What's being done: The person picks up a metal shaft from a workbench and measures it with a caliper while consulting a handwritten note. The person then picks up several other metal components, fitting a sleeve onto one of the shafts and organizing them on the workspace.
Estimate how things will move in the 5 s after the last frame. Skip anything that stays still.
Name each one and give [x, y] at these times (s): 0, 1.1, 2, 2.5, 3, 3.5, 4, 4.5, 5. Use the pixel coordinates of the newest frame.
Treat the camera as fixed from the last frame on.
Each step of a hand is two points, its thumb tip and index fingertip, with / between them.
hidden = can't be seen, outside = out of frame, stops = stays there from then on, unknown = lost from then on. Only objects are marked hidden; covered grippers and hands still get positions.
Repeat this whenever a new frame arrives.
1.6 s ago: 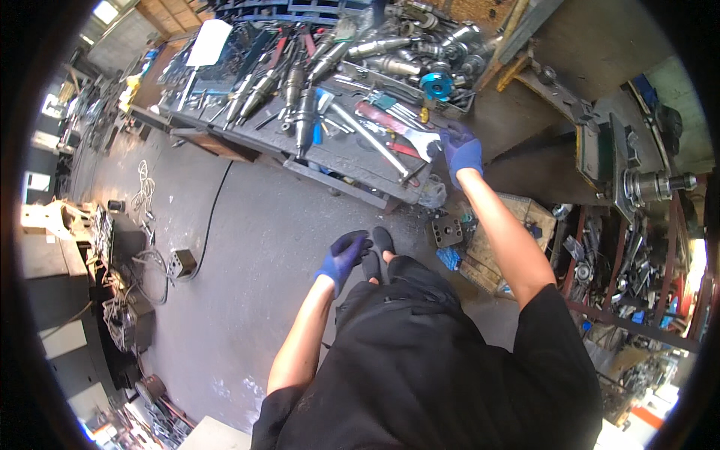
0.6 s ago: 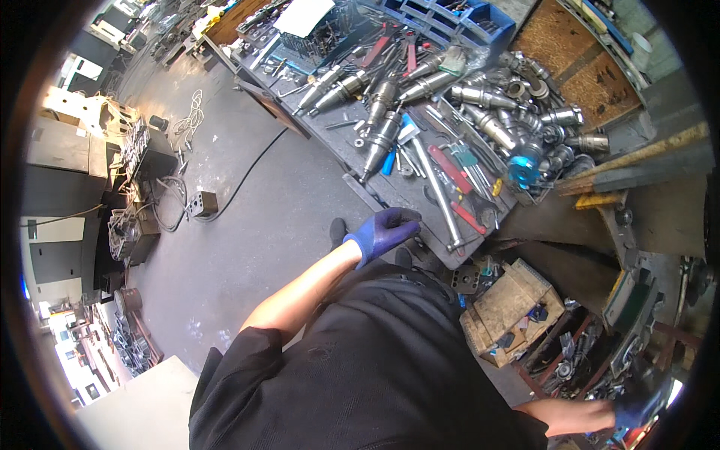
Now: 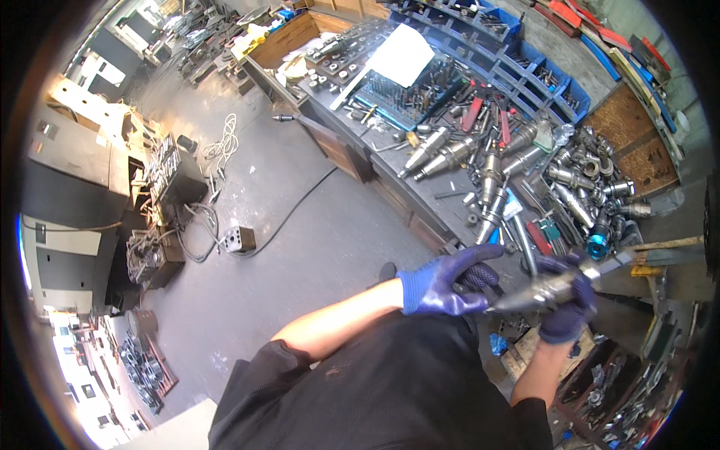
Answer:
steel tapered tool holder: [556, 288] [306, 50] [339, 37] [341, 40] [341, 27] stops
left hand: [482, 304]/[497, 251] [306, 68]/[295, 61] [336, 45]/[331, 44] [331, 41]/[330, 38] [342, 37]/[347, 34] [365, 152]/[367, 150] [372, 166]/[367, 167] [378, 161]/[371, 166] [377, 160]/[369, 164]
right hand: [582, 282]/[576, 255] [452, 190]/[461, 181] [391, 209]/[406, 205] [392, 185]/[409, 184] [424, 200]/[435, 201] [439, 219]/[438, 236] [448, 213]/[445, 230] [446, 209]/[443, 233] [443, 210]/[443, 232]

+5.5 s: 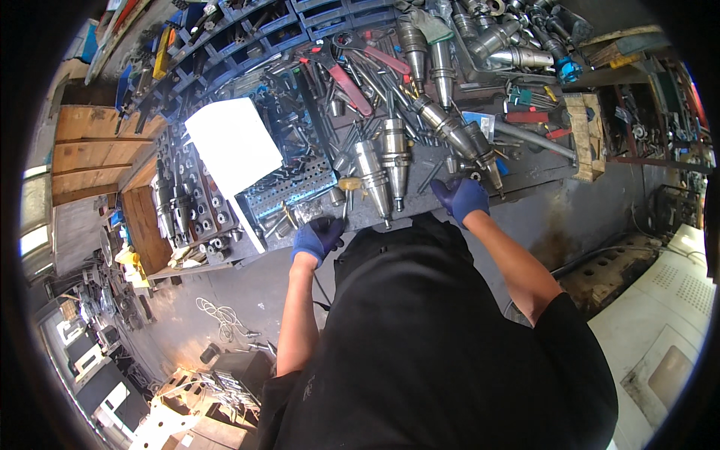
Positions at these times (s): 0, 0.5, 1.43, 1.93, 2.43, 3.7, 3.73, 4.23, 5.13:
greenish-grey rag: [431, 26] [431, 26] [431, 26] [431, 26] [431, 26] [431, 26] [431, 26] [431, 26] [340, 92]
right hand: [433, 184]/[450, 196] [435, 183]/[450, 193] [432, 182]/[447, 191] [432, 184]/[448, 192] [433, 183]/[450, 196] [433, 182]/[448, 194] [433, 182]/[448, 194] [431, 98]/[438, 75] [359, 99]/[352, 93]

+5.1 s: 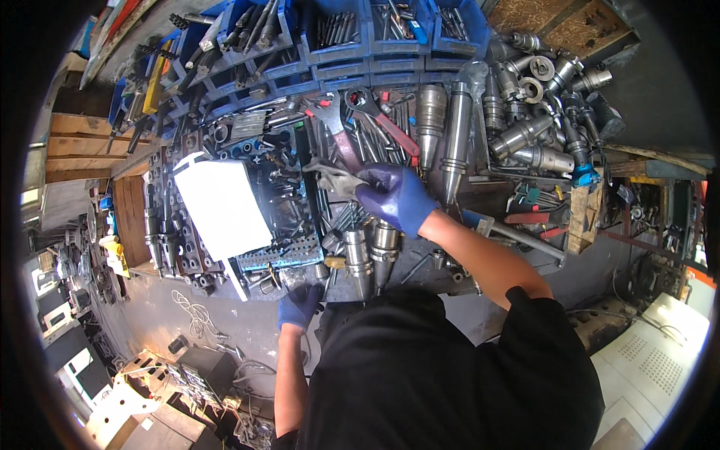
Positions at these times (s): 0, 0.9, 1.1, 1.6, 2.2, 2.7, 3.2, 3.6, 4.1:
greenish-grey rag: [340, 180] [451, 122] stops
long steel caliper: [221, 253] [221, 253] [221, 253] [221, 253] [221, 253] [205, 222] [160, 264] [250, 316] [178, 385]
left hand: [315, 287]/[317, 293] [314, 285]/[316, 290] [315, 292]/[314, 287] [333, 313]/[315, 297] [250, 285]/[232, 283] [242, 262]/[239, 257] [224, 312]/[227, 314] [259, 353]/[251, 342] [231, 395]/[219, 382]
right hand: [359, 192]/[353, 180] [532, 224]/[534, 213] [528, 241]/[531, 230] [492, 231]/[490, 222] [464, 250]/[459, 239] [406, 310]/[405, 297] [314, 332]/[307, 321] [243, 289]/[235, 307] [212, 373]/[203, 365]

